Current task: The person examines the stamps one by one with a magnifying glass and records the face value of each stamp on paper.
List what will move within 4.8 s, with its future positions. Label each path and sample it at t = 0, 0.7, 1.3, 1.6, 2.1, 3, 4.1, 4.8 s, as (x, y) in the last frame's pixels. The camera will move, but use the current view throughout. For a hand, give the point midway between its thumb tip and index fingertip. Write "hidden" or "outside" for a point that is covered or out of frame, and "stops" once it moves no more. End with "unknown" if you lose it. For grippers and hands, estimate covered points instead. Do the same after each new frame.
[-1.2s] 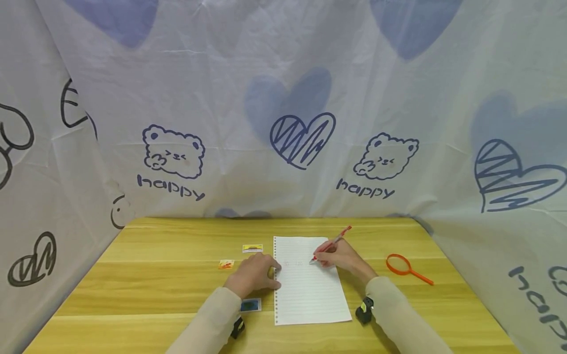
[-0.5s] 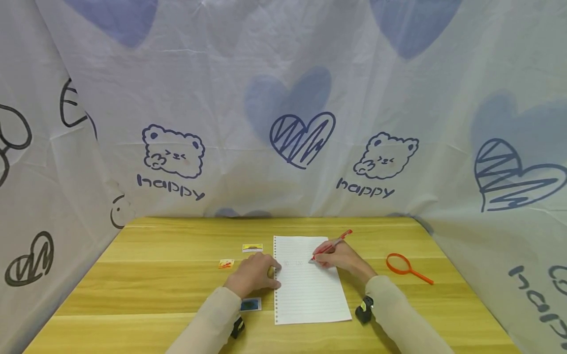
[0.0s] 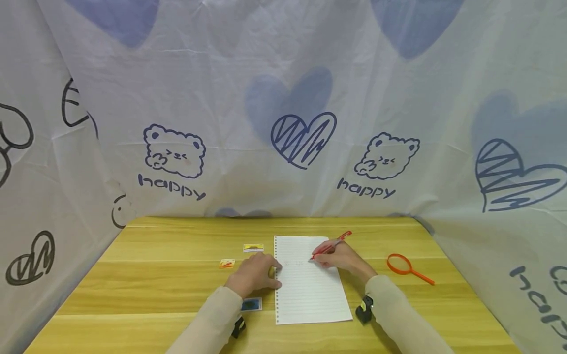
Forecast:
red pen: (330, 246) (334, 246) (334, 247) (334, 246) (338, 245) (356, 255) (360, 273) (365, 276)
right hand: (311, 252) (314, 253) (315, 254) (314, 253) (317, 251) (338, 247) (351, 257) (353, 262)

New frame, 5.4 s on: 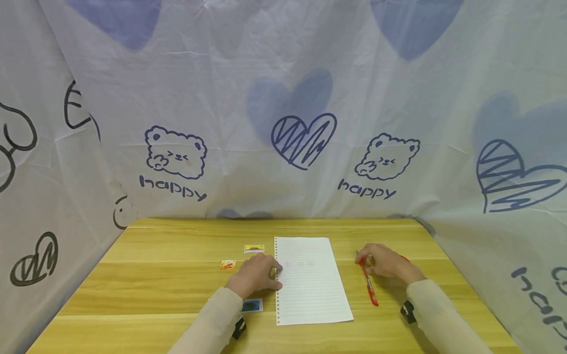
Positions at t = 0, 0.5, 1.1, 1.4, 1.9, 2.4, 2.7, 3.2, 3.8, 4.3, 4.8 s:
orange magnifying glass: (406, 269) (406, 269) (406, 269) (406, 269) (406, 269) (407, 269) (408, 268) (408, 269) (408, 269) (407, 270) (395, 259)
left hand: (280, 273) (280, 273) (266, 257) (242, 255) (226, 257) stops
right hand: (354, 264) (354, 263) (359, 250) (372, 251) (385, 256) (394, 257) (395, 257) (405, 262) (409, 269) (410, 270) (399, 259)

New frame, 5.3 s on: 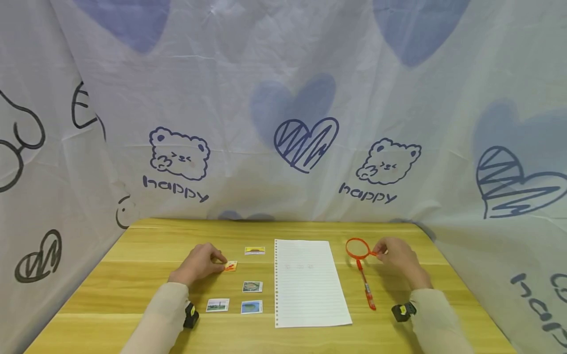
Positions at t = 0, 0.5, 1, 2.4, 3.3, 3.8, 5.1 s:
orange magnifying glass: (365, 251) (337, 246) (317, 248) (266, 255) (248, 260) (245, 261) (245, 263)
right hand: (370, 252) (343, 246) (324, 246) (276, 251) (259, 255) stops

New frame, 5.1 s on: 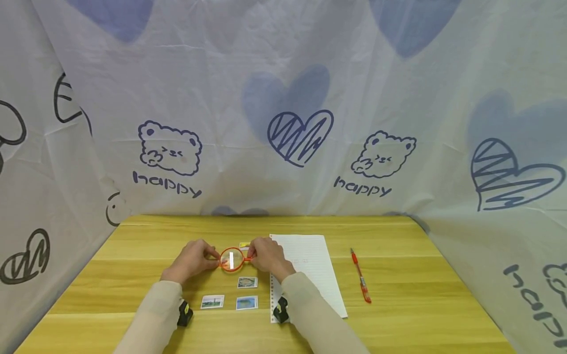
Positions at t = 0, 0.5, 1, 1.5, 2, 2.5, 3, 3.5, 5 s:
orange magnifying glass: (239, 260) (239, 260) (238, 260) (242, 258) (257, 253) (292, 248) (322, 247) (341, 249) (383, 257)
right hand: (253, 255) (253, 255) (252, 255) (253, 255) (269, 251) (302, 248) (329, 247) (347, 250) (386, 259)

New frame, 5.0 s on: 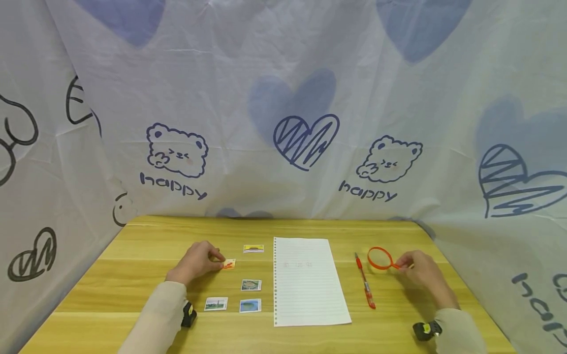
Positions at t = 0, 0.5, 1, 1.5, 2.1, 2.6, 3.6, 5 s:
orange magnifying glass: (388, 262) (396, 264) (401, 267) (401, 270) stops
left hand: (225, 259) (226, 259) (225, 259) (226, 259) (226, 259) (226, 259) (268, 263) (275, 272)
right hand: (391, 264) (400, 267) (404, 270) (404, 273) (404, 275) (406, 271) (360, 256) (354, 263)

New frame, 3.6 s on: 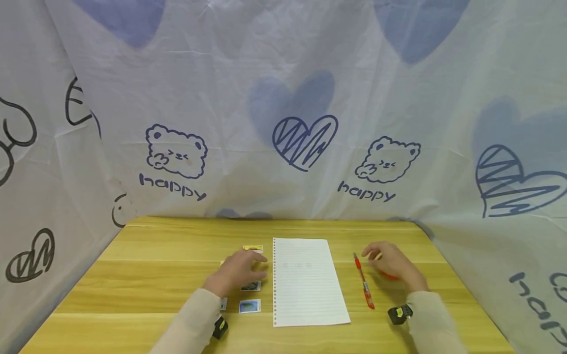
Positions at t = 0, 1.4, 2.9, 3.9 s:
red pen: (364, 281) (361, 281) (353, 241) (328, 240)
left hand: (267, 263) (275, 272) stops
right hand: (359, 256) (353, 263) (338, 249) (313, 248)

